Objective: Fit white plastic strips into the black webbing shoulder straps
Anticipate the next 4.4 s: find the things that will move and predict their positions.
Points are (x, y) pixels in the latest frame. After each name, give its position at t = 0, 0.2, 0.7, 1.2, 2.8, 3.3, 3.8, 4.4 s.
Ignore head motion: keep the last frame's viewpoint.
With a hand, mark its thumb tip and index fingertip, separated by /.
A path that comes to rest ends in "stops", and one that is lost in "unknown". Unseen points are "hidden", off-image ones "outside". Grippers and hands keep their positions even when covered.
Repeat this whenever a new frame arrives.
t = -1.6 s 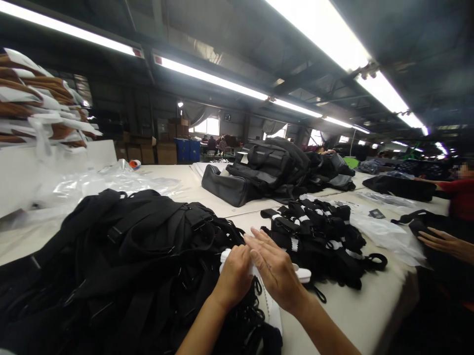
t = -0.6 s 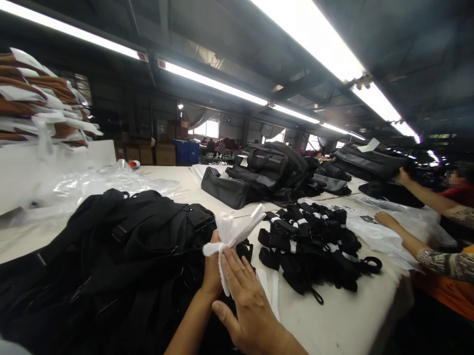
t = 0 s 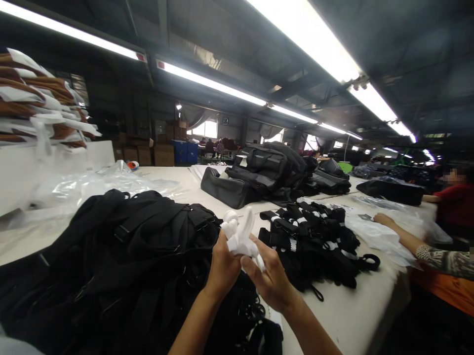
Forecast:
bunch of white plastic strips: (241, 240) (229, 263) (251, 234) (260, 245) (269, 281) (279, 287) stops
right hand: (244, 259)/(239, 229) (234, 299)/(229, 259) (244, 248)/(239, 221) (280, 227)/(263, 220) (265, 268)/(269, 247) unknown

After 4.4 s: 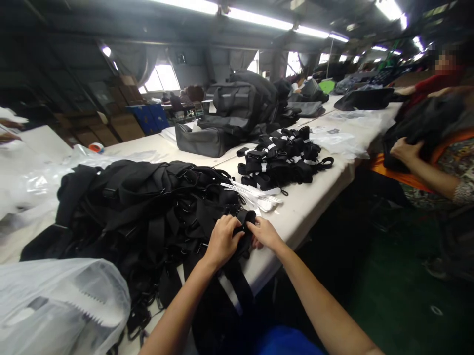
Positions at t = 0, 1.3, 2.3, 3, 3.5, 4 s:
black webbing shoulder strap: (245, 225) outside (277, 254) (289, 301) (305, 339) (301, 319)
left hand: (241, 231)/(241, 229) outside (282, 291)/(262, 260) (293, 328)/(287, 300) outside (311, 349)/(307, 323)
right hand: (246, 222)/(251, 226) outside (273, 234)/(265, 231) (295, 281)/(270, 256) (291, 320)/(289, 322) (289, 289)/(287, 305)

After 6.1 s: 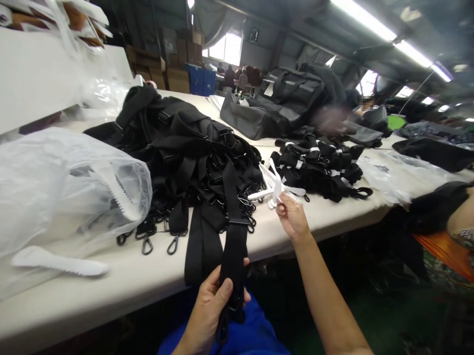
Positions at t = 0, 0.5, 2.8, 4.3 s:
black webbing shoulder strap: (233, 264) (241, 261) hidden (233, 289)
white serrated plastic strip: (276, 189) (236, 243) (244, 226) (219, 286)
left hand: (233, 276)/(242, 262) (239, 267)/(248, 259) unknown
right hand: (280, 194)/(280, 198) (250, 245)/(247, 248) (255, 244)/(253, 245) (239, 302)/(235, 292)

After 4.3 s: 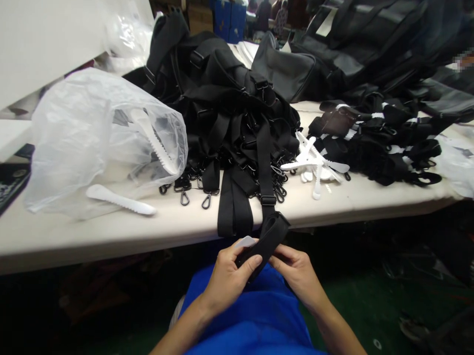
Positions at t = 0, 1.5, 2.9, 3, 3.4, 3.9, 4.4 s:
black webbing shoulder strap: (263, 247) (251, 274) (251, 280) (253, 280) (247, 281) (251, 279) (247, 284)
white serrated plastic strip: (250, 242) (259, 265) (256, 266) stops
left hand: (260, 255)/(263, 245) (256, 272)/(258, 261) (251, 266)/(256, 268) (251, 266)/(256, 267) (252, 259)/(254, 255) (252, 260)/(254, 262) (257, 265)/(255, 261)
right hand: (268, 257)/(263, 249) (257, 259)/(257, 261) (257, 260)/(254, 264) (257, 259)/(253, 262) (256, 259)/(251, 261) (253, 257)/(252, 260) (256, 261)/(254, 264)

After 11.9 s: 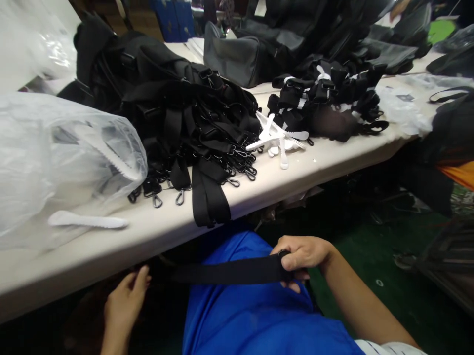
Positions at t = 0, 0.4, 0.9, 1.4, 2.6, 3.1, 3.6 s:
black webbing shoulder strap: (237, 270) (244, 231) (242, 235) (221, 233) (181, 203) (174, 202) (171, 216)
left hand: (150, 266)/(148, 275) (223, 245)/(239, 254) (229, 275)/(224, 277) (228, 220)/(253, 200) (163, 144)/(171, 117) (106, 135)/(144, 121) (83, 154)/(107, 142)
right hand: (282, 265)/(283, 286) (257, 222)/(260, 240) (275, 231)/(263, 211) (228, 251)/(218, 224) (216, 242)/(213, 255) (217, 247)/(214, 260) (225, 277)/(218, 254)

